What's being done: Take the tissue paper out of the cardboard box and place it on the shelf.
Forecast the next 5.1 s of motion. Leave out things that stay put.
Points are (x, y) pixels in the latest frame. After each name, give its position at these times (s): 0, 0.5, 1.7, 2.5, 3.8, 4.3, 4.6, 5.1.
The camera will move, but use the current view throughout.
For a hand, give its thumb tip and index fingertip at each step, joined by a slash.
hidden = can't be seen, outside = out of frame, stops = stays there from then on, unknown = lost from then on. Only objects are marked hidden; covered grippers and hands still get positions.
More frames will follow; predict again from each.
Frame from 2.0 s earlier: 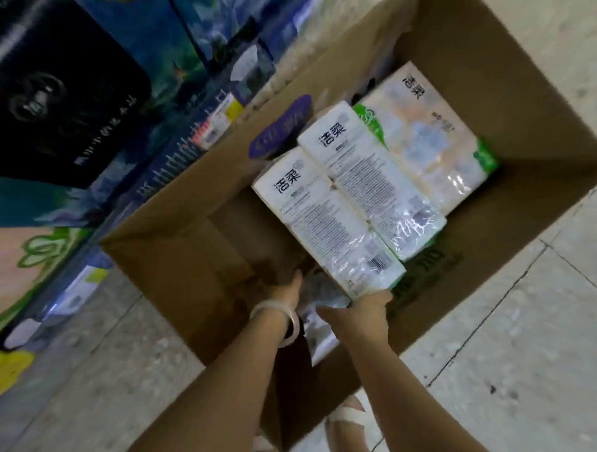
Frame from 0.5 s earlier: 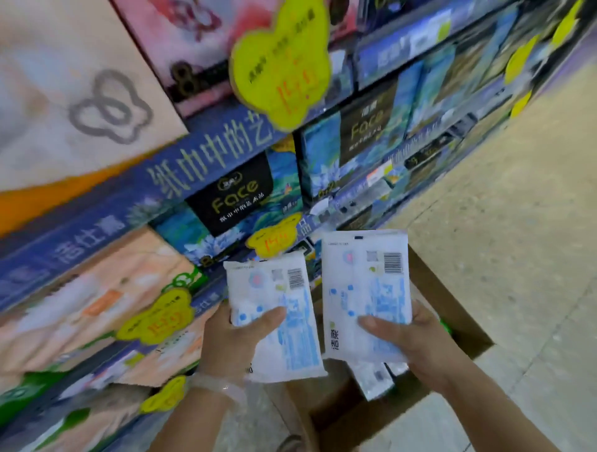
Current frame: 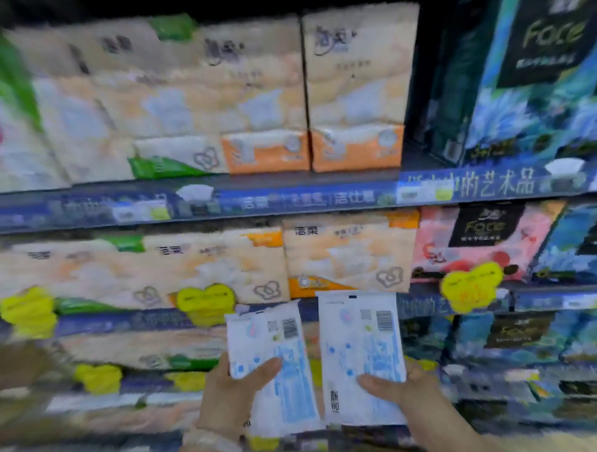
small white and blue tissue pack: (362, 358) outside outside outside outside outside outside outside
small white and blue tissue pack: (273, 369) outside outside outside outside outside outside outside
left hand: (282, 355)/(266, 338) outside outside outside outside outside outside outside
right hand: (350, 389)/(352, 368) outside outside outside outside outside outside outside

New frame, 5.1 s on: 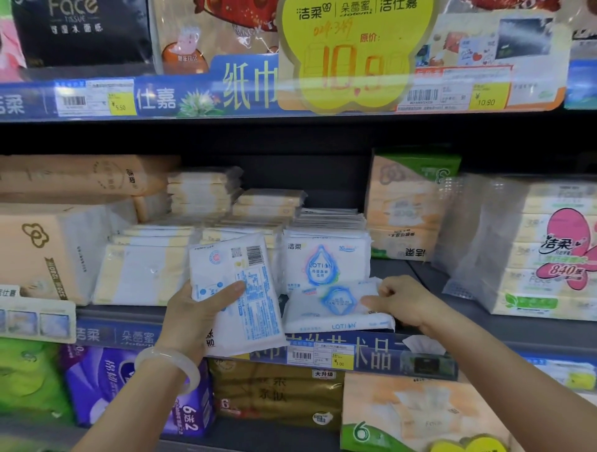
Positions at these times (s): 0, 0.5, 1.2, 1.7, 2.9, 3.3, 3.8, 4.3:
small white and blue tissue pack: (337, 306) (328, 277) (340, 268) (352, 283) (322, 275) (334, 272) stops
small white and blue tissue pack: (236, 294) (242, 294) (243, 294) (246, 291) (247, 292) (272, 285) (323, 276) (327, 282)
left hand: (243, 287)/(234, 270) (249, 286)/(238, 269) (250, 286)/(240, 270) (253, 283)/(243, 267) (254, 283)/(246, 268) (279, 276)/(269, 261) (334, 285)/(325, 259) (339, 286)/(329, 231)
right hand: (360, 300)/(387, 300) (349, 294)/(378, 277) (377, 270)/(387, 265) (305, 230)/(298, 229) (314, 298)/(316, 242) (311, 260)/(312, 259) (344, 275)/(373, 232) (332, 308)/(358, 245)

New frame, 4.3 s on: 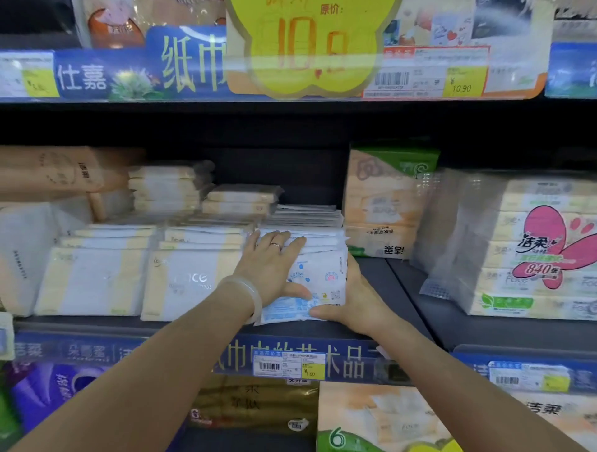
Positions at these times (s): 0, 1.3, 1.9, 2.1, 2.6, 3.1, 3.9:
small white and blue tissue pack: (300, 284) (297, 283) (290, 288) (290, 291) (304, 255) (305, 287) (296, 281)
left hand: (312, 289)/(302, 230) (274, 304)/(252, 262) (269, 277)/(238, 249) (269, 303)/(237, 253) (288, 238)/(277, 238) (284, 317)/(277, 238) (213, 315)/(175, 228)
right hand: (303, 313)/(333, 244) (317, 293)/(350, 300) (309, 306)/(326, 256) (310, 315)/(330, 252) (313, 293)/(349, 249) (317, 265)/(316, 242) (281, 324)/(271, 257)

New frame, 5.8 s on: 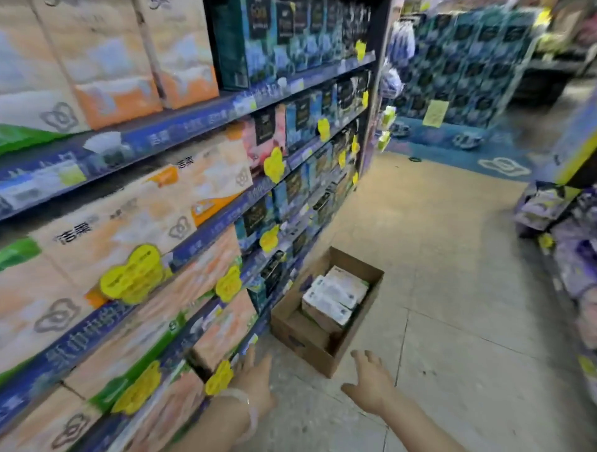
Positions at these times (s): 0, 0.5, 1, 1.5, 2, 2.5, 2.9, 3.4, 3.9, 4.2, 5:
peach and green tissue multipack: (325, 310) (325, 310) (325, 310) (318, 308) (318, 316) (315, 304) (315, 262) (309, 216) (297, 123) (267, 110) outside
left hand: (279, 386)/(271, 345) (320, 278)/(306, 271) (320, 301)/(312, 301) (326, 294)/(314, 313) (326, 305)/(305, 319) (314, 298)/(301, 309) (315, 263)/(311, 258) unknown
right hand: (339, 380)/(350, 352) (343, 282)/(348, 276) (335, 296)/(339, 289) (327, 312)/(334, 306) (332, 304)/(334, 284) (313, 293)/(315, 290) (321, 259)/(318, 261) unknown

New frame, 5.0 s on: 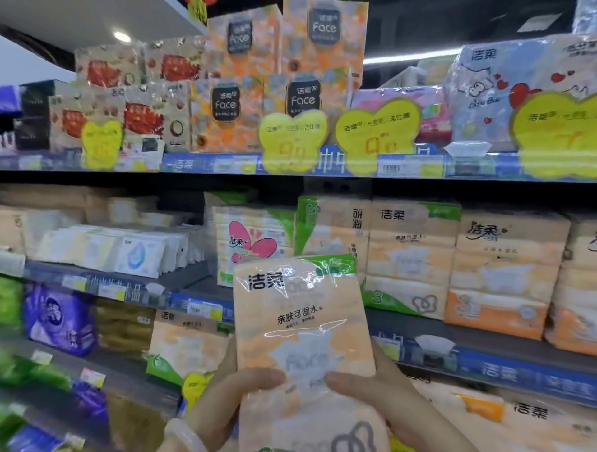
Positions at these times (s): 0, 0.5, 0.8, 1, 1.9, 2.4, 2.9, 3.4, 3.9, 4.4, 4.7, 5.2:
peach and green tissue multipack: (306, 363) (241, 298) (150, 279) (109, 255) (165, 225) (183, 226) (188, 223) stops
left hand: (281, 393)/(280, 331) (222, 321)/(227, 289) (138, 295)/(154, 275) (100, 266)/(118, 253) (177, 243)/(171, 216) (197, 263)/(176, 218) (201, 259)/(195, 223) (200, 287)/(193, 244) outside/(487, 431) outside outside outside
right hand: (327, 389)/(329, 330) (259, 316)/(270, 277) (170, 291)/(189, 265) (131, 265)/(152, 245) (191, 244)/(210, 209) (203, 290)/(212, 257) (202, 265)/(211, 252) (218, 314)/(224, 294) outside unknown

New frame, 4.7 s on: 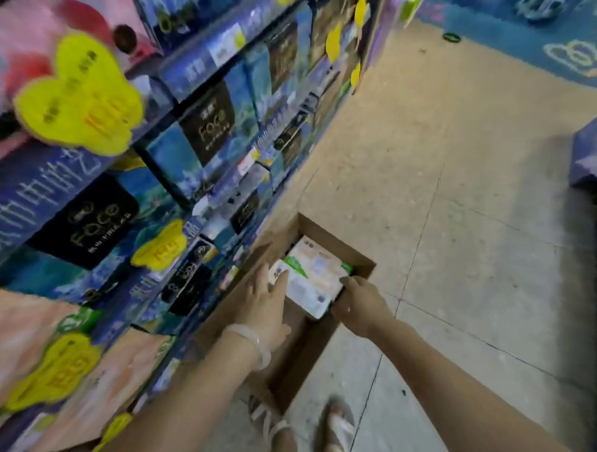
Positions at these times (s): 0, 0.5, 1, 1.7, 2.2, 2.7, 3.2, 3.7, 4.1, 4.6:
peach and green tissue multipack: (300, 290) (300, 290) (291, 284) (268, 306) (212, 300) hidden hidden hidden hidden hidden
left hand: (288, 321)/(283, 264) (294, 314)/(284, 291) (302, 270)/(274, 291) (267, 299)/(245, 298) (152, 332)/(165, 286) unknown
right hand: (330, 307)/(340, 277) (312, 308)/(312, 286) (298, 301)/(304, 274) (279, 300)/(286, 282) (230, 318)/(236, 273) unknown

